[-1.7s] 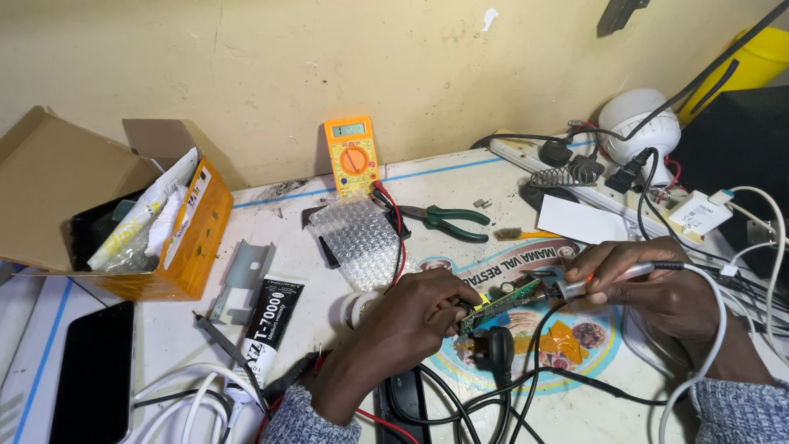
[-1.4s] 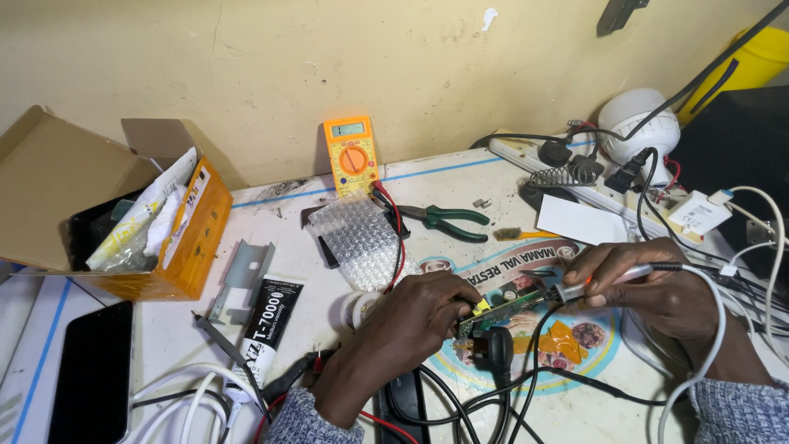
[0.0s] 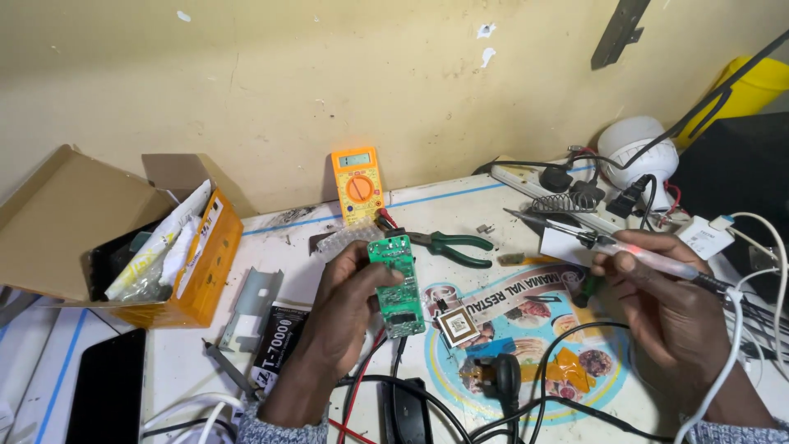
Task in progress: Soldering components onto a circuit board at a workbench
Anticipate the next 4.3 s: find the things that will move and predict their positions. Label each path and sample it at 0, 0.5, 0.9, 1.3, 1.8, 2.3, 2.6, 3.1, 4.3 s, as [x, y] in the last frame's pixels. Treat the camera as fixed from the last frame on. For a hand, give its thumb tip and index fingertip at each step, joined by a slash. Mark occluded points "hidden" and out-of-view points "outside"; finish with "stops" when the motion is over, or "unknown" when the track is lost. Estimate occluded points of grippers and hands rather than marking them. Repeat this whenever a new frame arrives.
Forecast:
green circuit board: [396, 286] [384, 272] [371, 270] [371, 266] stops
soldering iron: [619, 250] [540, 319] [523, 322] [513, 318] [512, 316] [511, 312] [513, 310] [512, 322] [510, 317]
left hand: [399, 275]/[384, 262] [340, 229]/[383, 234] [326, 225]/[363, 233] [313, 221]/[359, 228] [317, 222]/[360, 228] [318, 223]/[358, 229] [321, 223]/[360, 227] [329, 226]/[357, 227] [330, 228]/[354, 224]
right hand: [622, 267]/[623, 240] [546, 323]/[538, 309] [533, 330]/[518, 308] [521, 328]/[509, 304] [515, 330]/[503, 306] [513, 325]/[503, 301] [519, 322]/[509, 298] [521, 331]/[507, 314] [512, 334]/[504, 309]

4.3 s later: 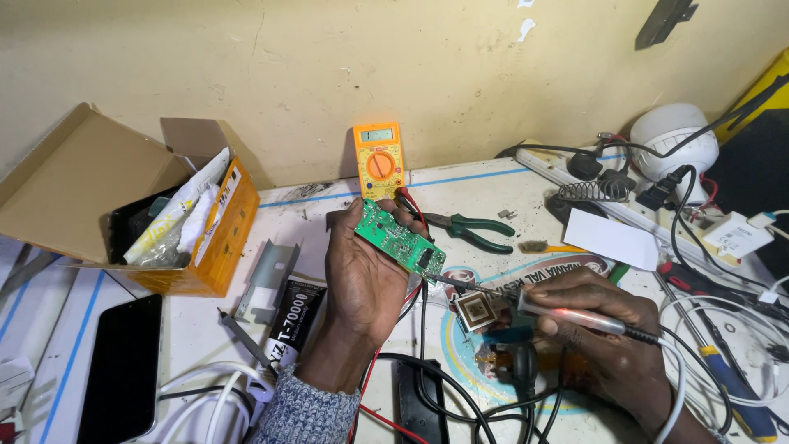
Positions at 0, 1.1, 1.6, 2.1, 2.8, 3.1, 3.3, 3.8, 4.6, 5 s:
soldering iron: [540, 306] [560, 306] [544, 307] [543, 307] [547, 306] [545, 308] [545, 308] [555, 305] [551, 315] [586, 305]
left hand: [357, 205]/[381, 201] [362, 210]/[395, 213] [364, 209]/[393, 208] [360, 207]/[391, 207] [365, 208]/[391, 206] [364, 209]/[392, 207] [365, 209]/[391, 207] [365, 211]/[391, 208] stops
right hand: [541, 324]/[534, 297] [565, 321]/[556, 298] [545, 325]/[541, 300] [543, 326]/[537, 300] [550, 321]/[541, 296] [546, 327]/[542, 303] [545, 326]/[541, 302] [560, 321]/[552, 297] [554, 328]/[546, 304] [594, 323]/[595, 319]

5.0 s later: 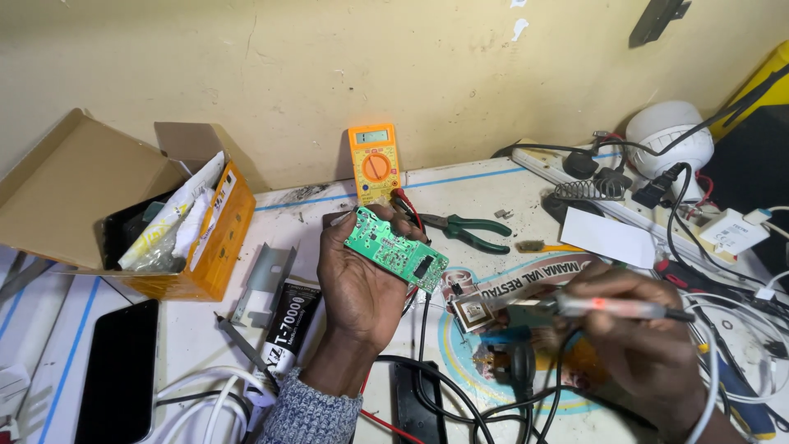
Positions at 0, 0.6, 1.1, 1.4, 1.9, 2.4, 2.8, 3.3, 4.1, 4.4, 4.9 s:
green circuit board: [396, 250] [408, 254] [413, 255] [422, 265] [491, 273] [512, 277] [497, 240] [526, 276] [655, 255] [573, 276] [507, 293]
soldering iron: [579, 306] [588, 285] [599, 270] [570, 279] [550, 277] [593, 271] [614, 264] [583, 263] [731, 237] [639, 263] [537, 263]
small square box with QR code: [472, 312] [472, 312] [472, 312] [472, 312] [472, 312] [472, 312] [472, 312] [474, 313] [477, 314] [473, 316] [408, 255]
left hand: [351, 217]/[386, 216] [366, 214]/[405, 208] [376, 216]/[418, 212] [402, 222]/[432, 217] [500, 258]/[498, 235] [502, 285]/[497, 234] [504, 277]/[472, 236] [525, 313]/[541, 292] [481, 306]/[487, 277] [487, 330]/[487, 277] [433, 265]/[418, 222]
right hand: [588, 324]/[589, 319] [585, 284]/[576, 277] [591, 279]/[578, 262] [555, 281]/[537, 266] [496, 323]/[521, 270] [524, 318]/[565, 258] [562, 295]/[589, 259] [543, 296]/[574, 247] [670, 300]/[739, 223] [573, 306]/[620, 251] [524, 307]/[516, 271]

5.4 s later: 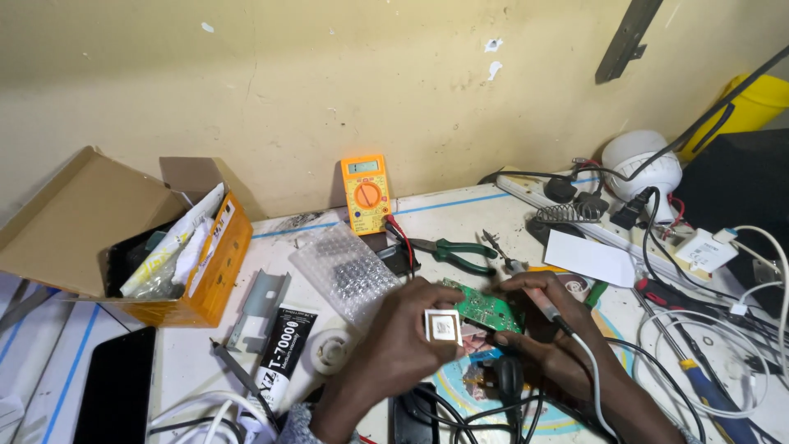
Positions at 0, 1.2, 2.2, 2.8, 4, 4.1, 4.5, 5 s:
soldering iron: [523, 281] [547, 286] [574, 297] [571, 303] stops
small square box with QR code: [443, 327] [466, 353] stops
white solder wire spool: [330, 350] hidden [400, 307] stops
left hand: [461, 349]/[465, 301] [421, 272]/[424, 279] [461, 325]/[455, 331] stops
right hand: [495, 335]/[506, 290] [529, 296]/[513, 271] [588, 288]/[583, 291] [578, 302]/[569, 294] stops

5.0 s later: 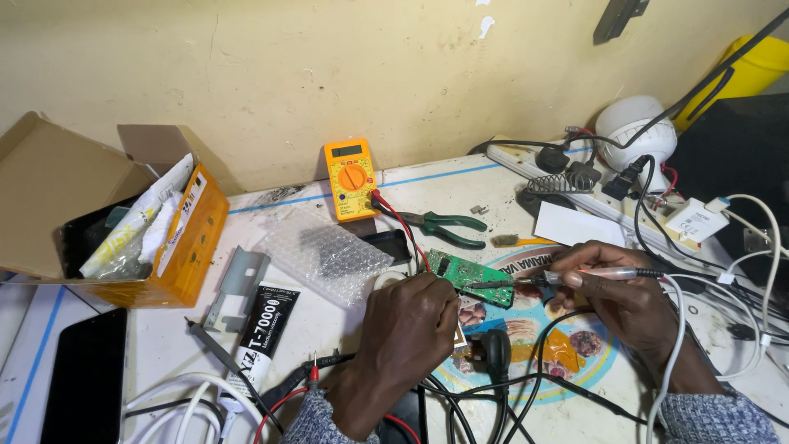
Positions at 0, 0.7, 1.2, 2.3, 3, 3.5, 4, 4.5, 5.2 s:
white solder wire spool: [388, 285] [387, 285] [387, 285] hidden [353, 289] stops
left hand: [449, 304]/[446, 311] [449, 301]/[442, 309] [449, 301]/[445, 309] [430, 303]/[436, 287] [456, 323]/[446, 307] [435, 296]/[461, 247] [438, 284]/[456, 254] [438, 289]/[457, 258] [435, 287]/[455, 261]

